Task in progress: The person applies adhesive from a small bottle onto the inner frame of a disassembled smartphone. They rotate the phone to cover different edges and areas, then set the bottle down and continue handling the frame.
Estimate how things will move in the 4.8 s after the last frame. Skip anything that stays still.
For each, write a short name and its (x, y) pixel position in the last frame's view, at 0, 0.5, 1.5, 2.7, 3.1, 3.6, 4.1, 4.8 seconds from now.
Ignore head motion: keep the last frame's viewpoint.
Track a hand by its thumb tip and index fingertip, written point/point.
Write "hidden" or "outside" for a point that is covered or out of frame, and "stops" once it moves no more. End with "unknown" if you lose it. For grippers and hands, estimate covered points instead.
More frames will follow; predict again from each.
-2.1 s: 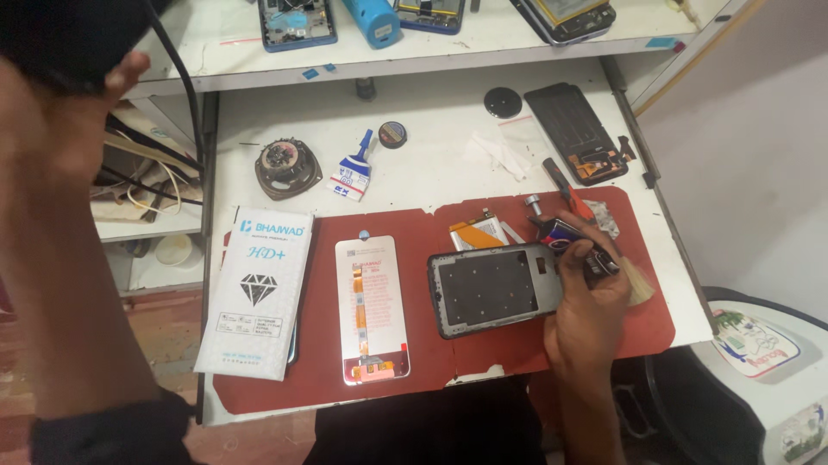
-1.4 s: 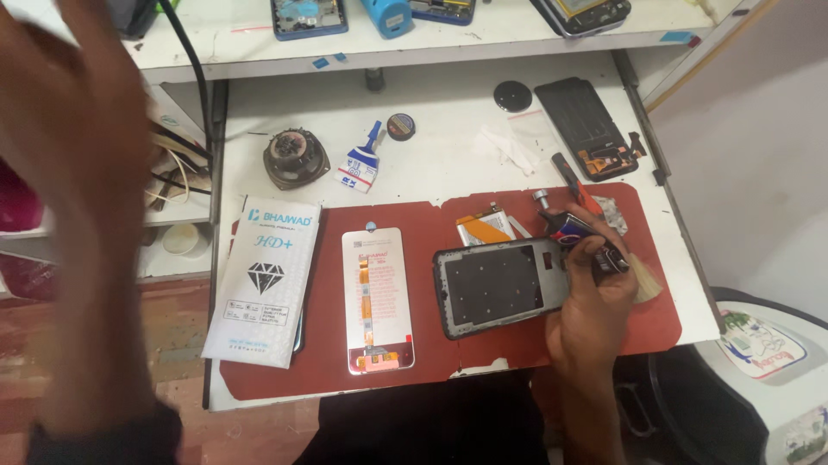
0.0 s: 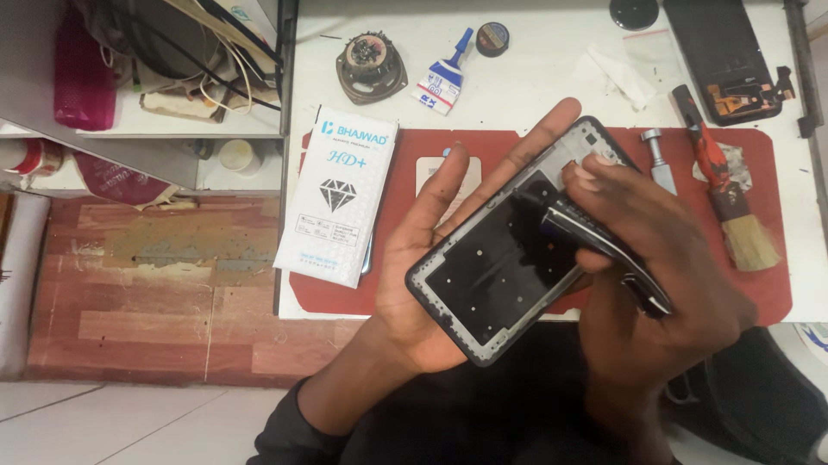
black and grey smartphone frame: (520, 240) (515, 243) (510, 250) (505, 253) stops
dark adhesive tube with nozzle: (602, 247) (582, 255) (591, 247) (580, 256) (586, 248) (591, 244) (597, 243) (600, 236)
left hand: (450, 158)/(553, 146) (443, 155)/(548, 150) (444, 163)/(544, 154) (439, 167)/(540, 156) (439, 168)/(537, 158) stops
right hand: (570, 225)/(587, 187) (550, 230)/(567, 200) (563, 219)/(575, 194) (556, 230)/(560, 205) (560, 223)/(569, 200) (566, 220)/(573, 198) (569, 221)/(575, 198) (575, 209)/(581, 187)

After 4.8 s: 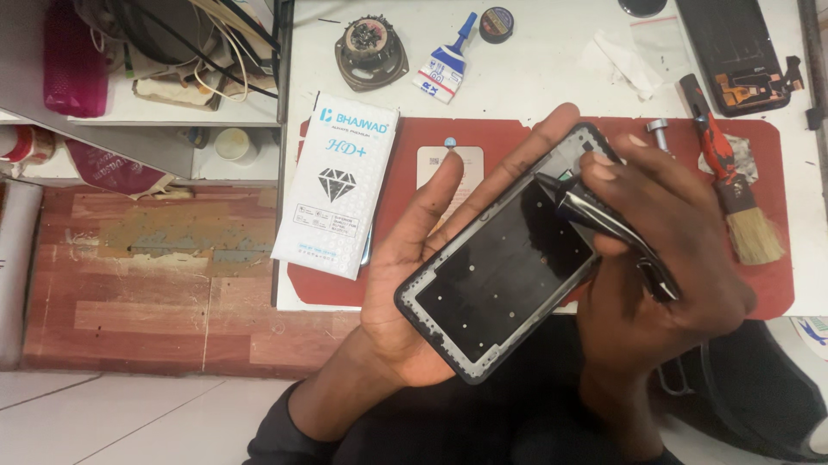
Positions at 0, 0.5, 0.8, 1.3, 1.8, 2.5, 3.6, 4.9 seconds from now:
dark adhesive tube with nozzle: (616, 231) (614, 233) (620, 227) (626, 219) (620, 222) (628, 214) (624, 212) (642, 196)
left hand: (443, 158)/(549, 153) (440, 162)/(544, 156) (439, 163)/(542, 154) (439, 167)/(538, 155) (438, 168)/(537, 156) (439, 167)/(551, 140) (431, 174)/(547, 135) (434, 178)/(538, 148)
right hand: (590, 203)/(596, 179) (592, 200)/(595, 180) (594, 200)/(603, 176) (600, 195)/(609, 167) (599, 190)/(602, 170) (610, 186)/(614, 163) (604, 187)/(612, 161) (636, 173)/(638, 143)

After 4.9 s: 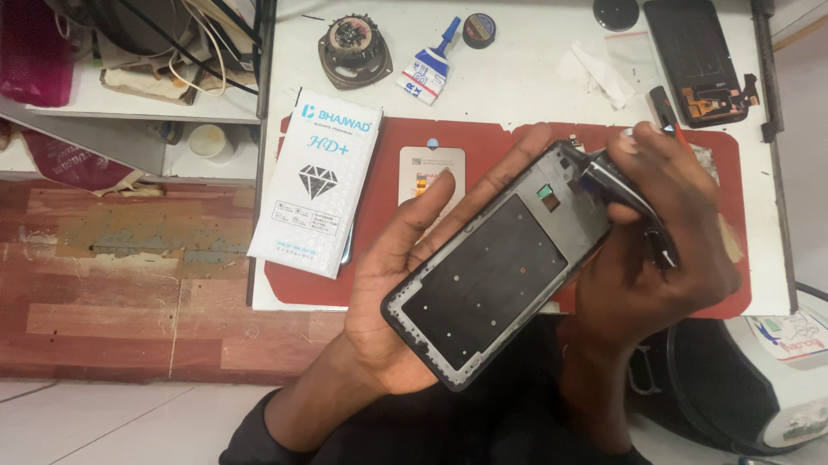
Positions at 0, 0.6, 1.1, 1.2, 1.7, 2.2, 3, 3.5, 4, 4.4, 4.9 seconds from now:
black and grey smartphone frame: (498, 265) (500, 265) (500, 265) (501, 265) (501, 265) (493, 246) (460, 222) (462, 232) (464, 239) stops
dark adhesive tube with nozzle: (629, 199) (629, 200) (630, 198) (633, 198) (635, 200) (646, 206) (570, 244) (487, 229) (479, 232) (480, 233) (490, 229)
left hand: (434, 174)/(532, 152) (442, 175)/(532, 159) (443, 179)/(535, 155) (443, 178)/(537, 152) (448, 179)/(544, 145) (450, 229)/(501, 124) (359, 193)/(444, 130) (374, 193)/(454, 153) (375, 196)/(455, 159) (375, 195)/(462, 159) (376, 199)/(460, 168)
right hand: (625, 176)/(625, 150) (621, 183)/(630, 149) (626, 181)/(631, 145) (622, 184)/(631, 150) (621, 188)/(634, 149) (642, 204)/(659, 161) (549, 238)/(550, 189) (469, 209)/(475, 168) (474, 211)/(466, 175) (481, 214)/(467, 177) (484, 211)/(476, 173)

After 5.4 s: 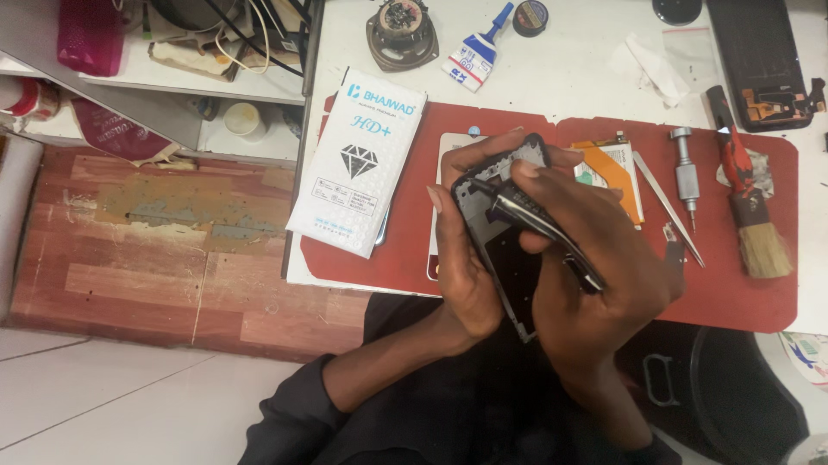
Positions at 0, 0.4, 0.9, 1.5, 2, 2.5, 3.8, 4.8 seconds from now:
black and grey smartphone frame: (517, 235) (517, 235) (517, 234) (517, 234) (516, 236) (516, 238) (521, 238) (523, 213)
dark adhesive tube with nozzle: (542, 226) (551, 222) (557, 215) (568, 210) (569, 211) (581, 206) (609, 199) (710, 210)
left hand: (429, 189)/(516, 154) (430, 188)/(516, 154) (429, 189)/(513, 151) (430, 191)/(510, 152) (425, 198)/(506, 155) (426, 196)/(504, 154) (430, 198)/(509, 158) (415, 227)/(449, 118)
right hand: (544, 205)/(534, 166) (547, 203)/(541, 163) (557, 198)/(554, 161) (573, 193)/(569, 156) (563, 188)/(566, 158) (571, 181)/(582, 155) (611, 188)/(612, 147) (708, 222)/(726, 175)

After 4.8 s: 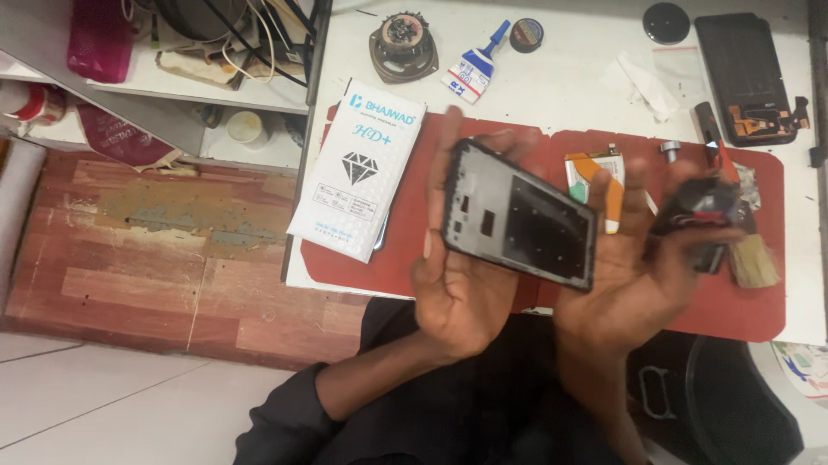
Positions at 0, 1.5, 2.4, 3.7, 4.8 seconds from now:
dark adhesive tube with nozzle: (699, 217) (498, 267) (497, 268) (511, 262) (527, 256)
left hand: (415, 229)/(449, 125) (481, 173)/(544, 151) (478, 176)/(545, 147) (478, 170)/(539, 146) (477, 174)/(548, 147)
right hand: (697, 229)/(714, 183) (485, 248)/(481, 212) (488, 246)/(480, 217) (520, 245)/(497, 208) (525, 242)/(514, 202)

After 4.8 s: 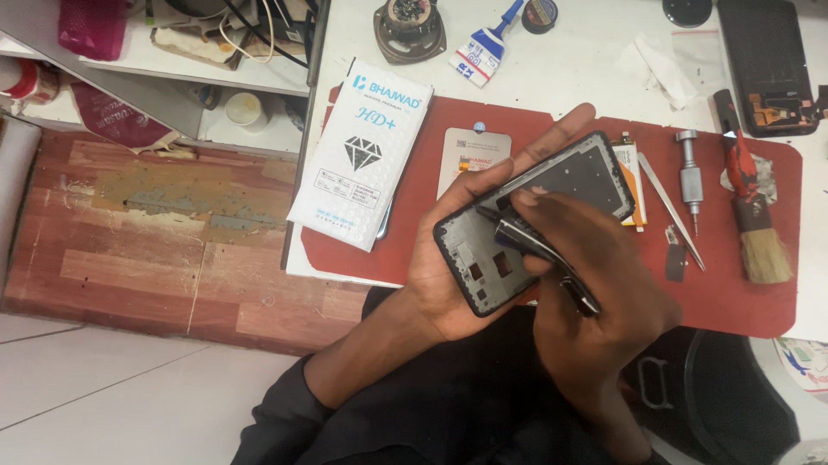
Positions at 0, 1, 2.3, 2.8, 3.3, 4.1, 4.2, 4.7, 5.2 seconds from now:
dark adhesive tube with nozzle: (542, 253) (556, 242) (566, 240) (573, 232) (583, 229) (591, 226) (589, 227) (599, 218) (600, 219)
right hand: (540, 239)/(532, 197) (567, 239)/(551, 186) (568, 225)/(560, 183) (567, 212)/(567, 185) (568, 208)/(575, 182) (583, 206)/(584, 179) (578, 200)/(584, 180) (585, 203)/(597, 176) (586, 200)/(595, 175)

